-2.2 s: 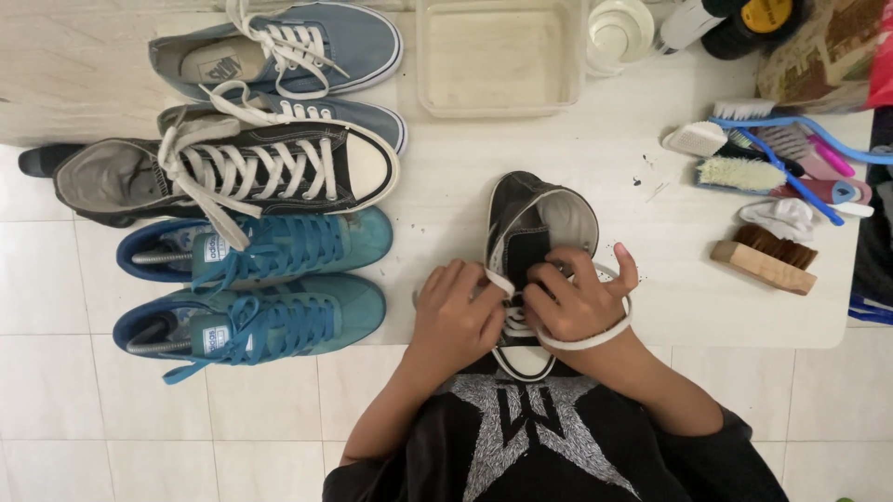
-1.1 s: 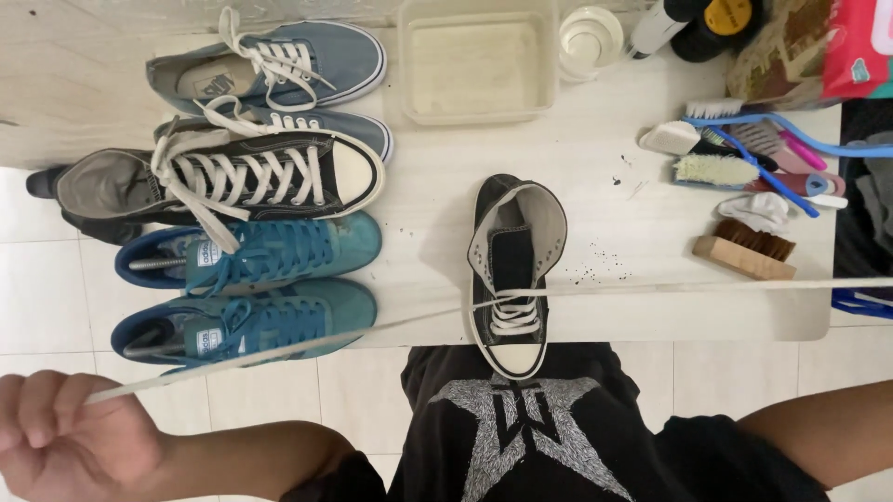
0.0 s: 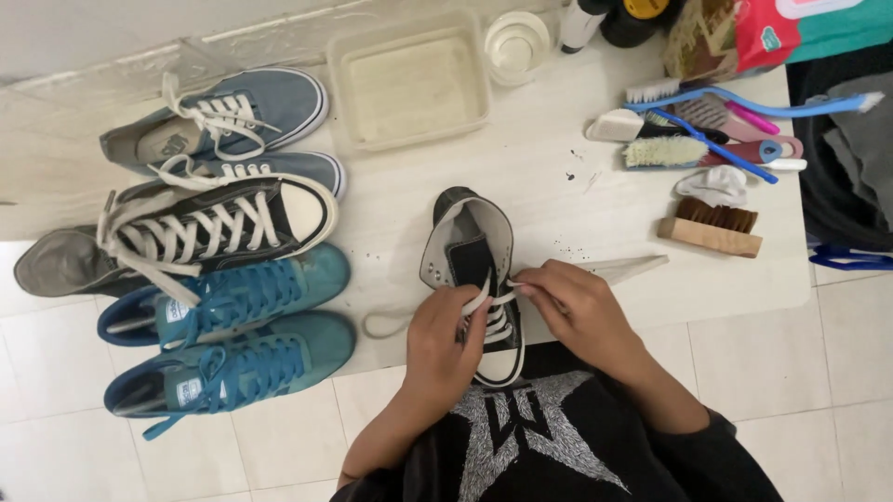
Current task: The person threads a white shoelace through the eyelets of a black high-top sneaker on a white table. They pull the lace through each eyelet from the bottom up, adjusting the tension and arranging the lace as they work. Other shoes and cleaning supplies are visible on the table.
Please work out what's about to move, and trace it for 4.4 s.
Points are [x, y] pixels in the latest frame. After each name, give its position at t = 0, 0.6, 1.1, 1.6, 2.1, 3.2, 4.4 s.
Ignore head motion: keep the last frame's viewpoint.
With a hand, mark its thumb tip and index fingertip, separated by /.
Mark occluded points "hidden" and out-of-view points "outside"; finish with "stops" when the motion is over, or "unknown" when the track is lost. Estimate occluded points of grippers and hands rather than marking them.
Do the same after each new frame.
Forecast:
white shoelace: [497, 307] [510, 313] [512, 311] [500, 309] [500, 310] [471, 325] [461, 326]
left hand: [486, 304]/[482, 297] [505, 308]/[513, 304] [508, 307]/[506, 306] [483, 285]/[491, 280] [482, 285]/[496, 283] [456, 306]/[462, 307] [446, 303]/[449, 299]
right hand: [521, 293]/[513, 282] [520, 308]/[515, 320] [515, 302]/[508, 301] [506, 287]/[506, 285] [504, 288]/[509, 292] [470, 302]/[462, 291] [452, 290]/[450, 295]

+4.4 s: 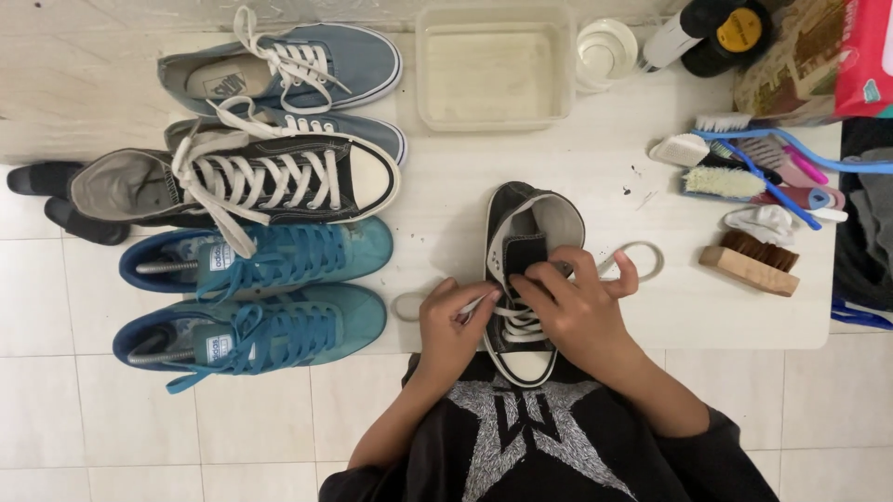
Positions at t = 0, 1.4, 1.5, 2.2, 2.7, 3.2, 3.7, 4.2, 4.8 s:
white shoelace: [516, 315] [535, 315] [539, 312] [534, 329] [529, 324] [525, 321] [521, 325] [527, 320] [534, 312]
black high-top sneaker: [527, 276] [533, 297] [533, 296] [521, 294] stops
left hand: [498, 290]/[501, 287] [512, 280]/[520, 284] [512, 304]/[526, 299] [518, 322]/[510, 323] [525, 317]/[513, 315] [511, 313]/[493, 315] [484, 297]/[495, 296] [497, 297]/[495, 297] [498, 298]/[505, 304]
right hand: [520, 277]/[516, 281] [803, 279]/[813, 236] [735, 268]/[747, 225] [549, 298]/[548, 290] [538, 265]/[532, 267] [559, 275]/[538, 279] [511, 289]/[516, 288] [553, 292]/[536, 273] [561, 273]/[560, 267]

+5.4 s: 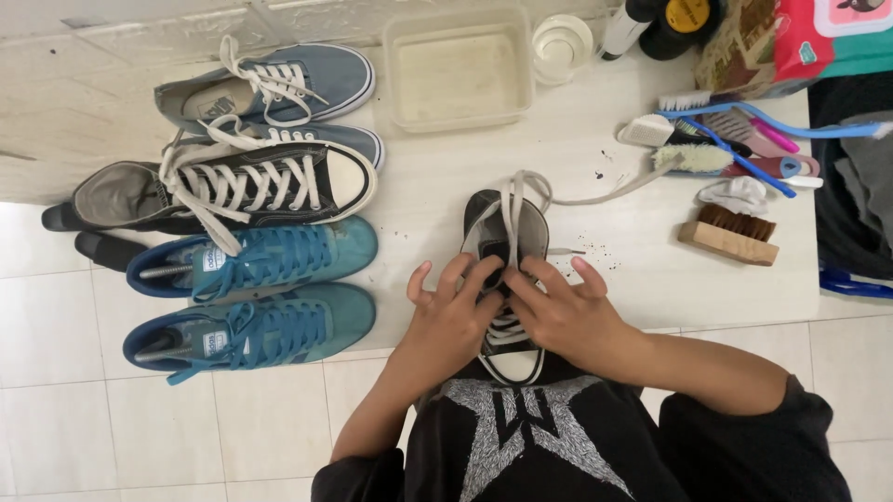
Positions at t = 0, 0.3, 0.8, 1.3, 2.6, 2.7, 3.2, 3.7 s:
left hand: [494, 299]/[490, 304] [492, 307]/[499, 301] [509, 307]/[507, 307] [481, 270]/[487, 273] [478, 300]/[484, 297] [477, 300]/[483, 297] [498, 294]/[495, 297] [501, 307]/[507, 295]
right hand: [525, 287]/[522, 297] [532, 285]/[533, 291] [543, 265]/[530, 269] [529, 282]/[533, 273] [520, 297]/[531, 289] [517, 297]/[530, 290] [520, 298]/[525, 300] [506, 297]/[504, 288]

